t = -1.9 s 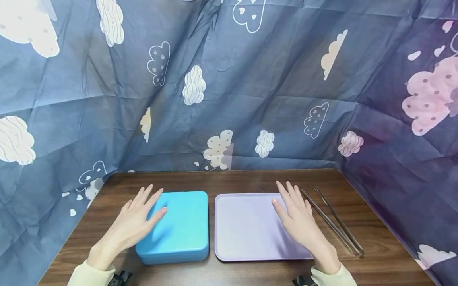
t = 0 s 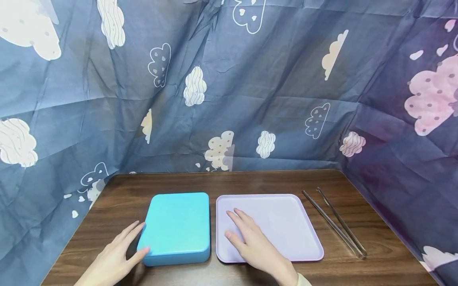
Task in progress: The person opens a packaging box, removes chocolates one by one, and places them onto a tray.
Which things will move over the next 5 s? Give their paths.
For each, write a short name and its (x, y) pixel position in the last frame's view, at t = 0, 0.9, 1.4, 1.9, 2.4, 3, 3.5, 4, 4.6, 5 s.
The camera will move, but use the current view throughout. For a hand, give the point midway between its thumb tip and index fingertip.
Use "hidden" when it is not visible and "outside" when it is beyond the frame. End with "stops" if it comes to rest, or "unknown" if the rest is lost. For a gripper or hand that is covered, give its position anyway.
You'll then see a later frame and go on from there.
blue box lid: (177, 223) (177, 223) (177, 223) (176, 223) (176, 221) (177, 221) (176, 221) (177, 221) (178, 217) (178, 209)
left hand: (156, 234) (153, 243) (155, 244) (155, 243) (155, 241) (155, 239) (155, 238) (155, 237) (157, 230) (158, 218)
right hand: (234, 222) (213, 235) (212, 238) (209, 239) (209, 235) (210, 233) (209, 232) (208, 233) (208, 227) (210, 213)

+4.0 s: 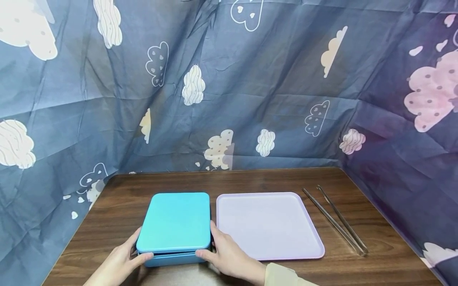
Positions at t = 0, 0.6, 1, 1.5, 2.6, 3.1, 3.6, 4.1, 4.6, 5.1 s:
blue box lid: (177, 221) (177, 217) (177, 208) (178, 197) (185, 155) (177, 152) (156, 162) (132, 178) (110, 212) (105, 227)
left hand: (155, 237) (157, 230) (158, 218) (155, 200) (156, 157) (148, 150) (128, 151) (102, 162) (88, 192) (86, 214)
right hand: (208, 233) (208, 226) (210, 213) (213, 204) (219, 160) (214, 157) (197, 168) (175, 182) (153, 204) (149, 213)

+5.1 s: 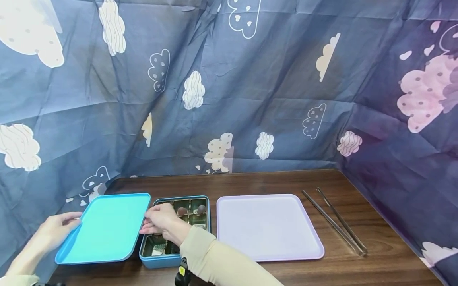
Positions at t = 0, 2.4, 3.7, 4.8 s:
blue box lid: (107, 228) (102, 243) stops
left hand: (88, 215) (91, 227) (144, 213) (158, 221)
right hand: (150, 215) (134, 228) (196, 207) (299, 188)

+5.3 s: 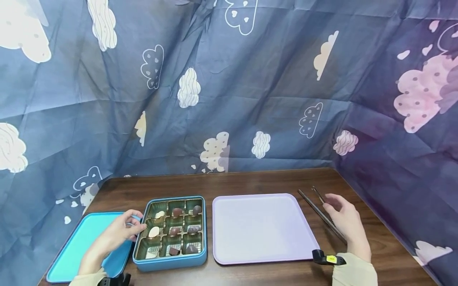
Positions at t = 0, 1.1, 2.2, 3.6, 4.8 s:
metal tongs: (326, 217) (326, 217) (328, 218) (339, 202) (272, 179)
right hand: (332, 199) (347, 217) (340, 225) (352, 209) (284, 184)

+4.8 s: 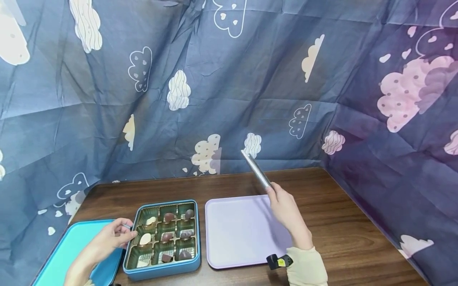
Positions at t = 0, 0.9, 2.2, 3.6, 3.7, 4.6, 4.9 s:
metal tongs: (265, 181) (200, 207) (155, 215) (153, 216) (154, 216) (192, 198) (217, 202)
white chocolate: (151, 220) (151, 220) (151, 220) (148, 220) (148, 219) (160, 200) (184, 200)
right hand: (276, 185) (213, 212) (170, 212) (168, 211) (171, 213) (208, 203) (233, 207)

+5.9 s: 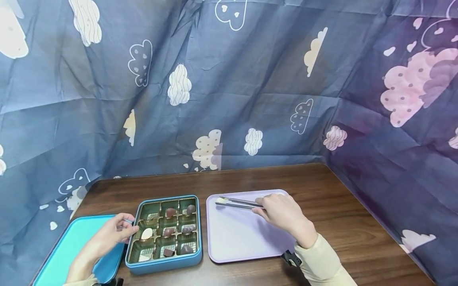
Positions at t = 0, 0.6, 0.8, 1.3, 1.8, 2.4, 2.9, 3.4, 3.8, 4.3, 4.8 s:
metal tongs: (249, 205) (246, 206) (246, 206) (246, 205) (244, 205) (217, 214) (190, 216) (174, 220) (162, 224) (152, 228) (149, 224)
right hand: (266, 211) (263, 212) (262, 212) (263, 212) (260, 212) (234, 216) (206, 213) (196, 213) (184, 217) (173, 227) (173, 219)

